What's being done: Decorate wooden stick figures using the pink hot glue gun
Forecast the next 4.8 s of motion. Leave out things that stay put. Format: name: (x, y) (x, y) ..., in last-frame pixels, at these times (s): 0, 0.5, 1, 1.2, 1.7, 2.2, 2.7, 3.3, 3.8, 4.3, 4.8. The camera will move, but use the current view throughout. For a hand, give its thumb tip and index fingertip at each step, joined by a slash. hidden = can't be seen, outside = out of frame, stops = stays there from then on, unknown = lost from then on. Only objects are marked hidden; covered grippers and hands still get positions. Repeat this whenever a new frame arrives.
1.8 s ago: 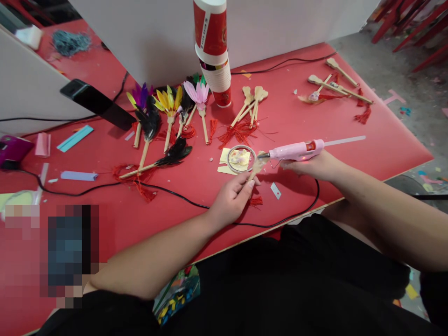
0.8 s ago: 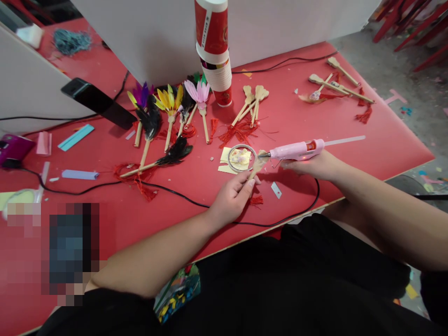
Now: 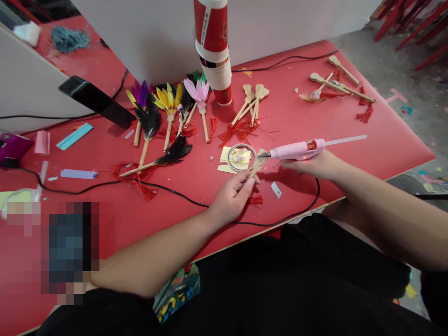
pink hot glue gun: (296, 149) (296, 150) (296, 150) (296, 150) (297, 151) (306, 153) (299, 151) (298, 151) (297, 152) (296, 153) (299, 158)
right hand: (278, 166)/(288, 166) (279, 166)/(287, 166) (279, 166)/(287, 166) (279, 167)/(285, 165) (278, 166)/(282, 163) (289, 159)/(306, 163) (277, 162)/(281, 159) (276, 163)/(281, 161) (276, 165)/(280, 163) (276, 165)/(278, 161) (279, 162)/(292, 167)

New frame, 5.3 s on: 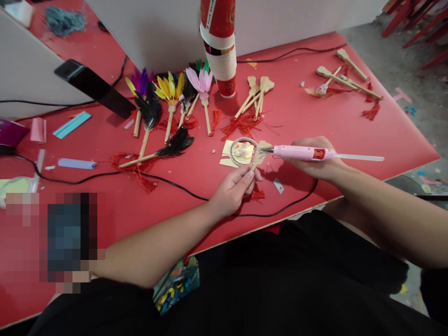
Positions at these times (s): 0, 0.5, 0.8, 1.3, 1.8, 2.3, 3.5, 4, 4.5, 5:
pink hot glue gun: (302, 153) (302, 153) (304, 154) (302, 154) (302, 154) (301, 153) (312, 143) (300, 154) stops
right hand: (282, 158)/(295, 163) (281, 157)/(295, 163) (283, 158)/(298, 164) (283, 158)/(294, 164) (283, 158)/(293, 164) (281, 157)/(294, 163) (289, 158)/(294, 158) (281, 165)/(282, 162) (281, 163)/(284, 162) (281, 164)/(289, 163)

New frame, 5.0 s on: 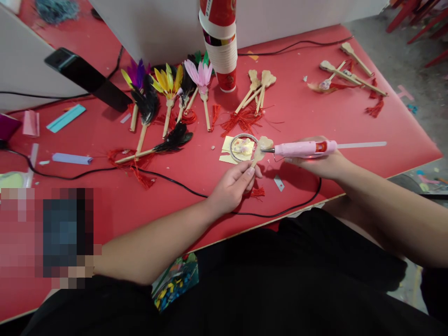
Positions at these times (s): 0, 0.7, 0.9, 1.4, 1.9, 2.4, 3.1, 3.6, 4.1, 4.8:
pink hot glue gun: (304, 149) (304, 149) (304, 150) (302, 150) (302, 153) (308, 143) (302, 153) (298, 160) (314, 146) (305, 151)
right hand: (282, 161)/(291, 160) (280, 162)/(289, 160) (281, 162)/(289, 161) (281, 161)/(295, 163) (285, 158)/(298, 164) (284, 158)/(295, 162) (283, 159)/(297, 165) (296, 160)/(296, 163) (289, 156)/(291, 156) (285, 158)/(295, 161)

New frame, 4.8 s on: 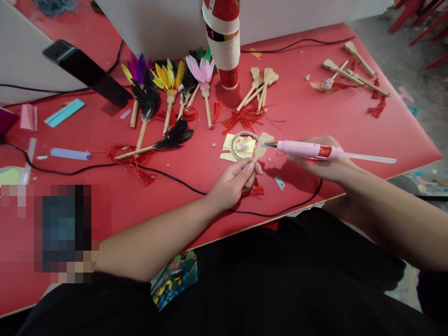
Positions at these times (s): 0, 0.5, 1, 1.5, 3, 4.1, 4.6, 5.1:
pink hot glue gun: (307, 150) (305, 149) (297, 157) (311, 164) (307, 146) (310, 151) (310, 152) (308, 148)
right hand: (287, 157)/(297, 160) (284, 156)/(293, 159) (289, 159)/(294, 162) (304, 159)/(307, 166) (289, 162)/(297, 169) (287, 165)/(288, 159) (285, 164)/(295, 163) (284, 164)/(292, 163)

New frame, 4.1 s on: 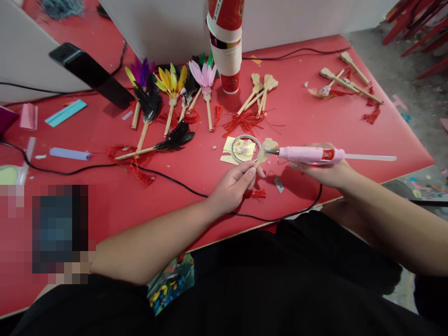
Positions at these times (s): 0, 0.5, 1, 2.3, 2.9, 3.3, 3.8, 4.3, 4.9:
pink hot glue gun: (309, 155) (308, 156) (306, 152) (311, 147) (306, 150) (302, 149) (304, 151) (310, 149) (307, 148)
right hand: (286, 168)/(287, 162) (285, 167)/(294, 167) (283, 167)/(291, 167) (287, 159)/(302, 169) (284, 159)/(290, 162) (282, 159)/(290, 164) (283, 160)/(287, 160) (288, 160)/(290, 160) (285, 159)/(280, 148)

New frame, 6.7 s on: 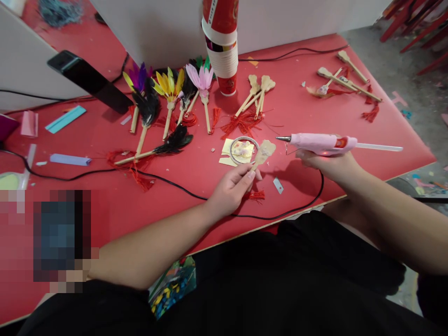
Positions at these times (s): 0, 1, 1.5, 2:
pink hot glue gun: hidden (315, 149) (313, 149) (314, 133)

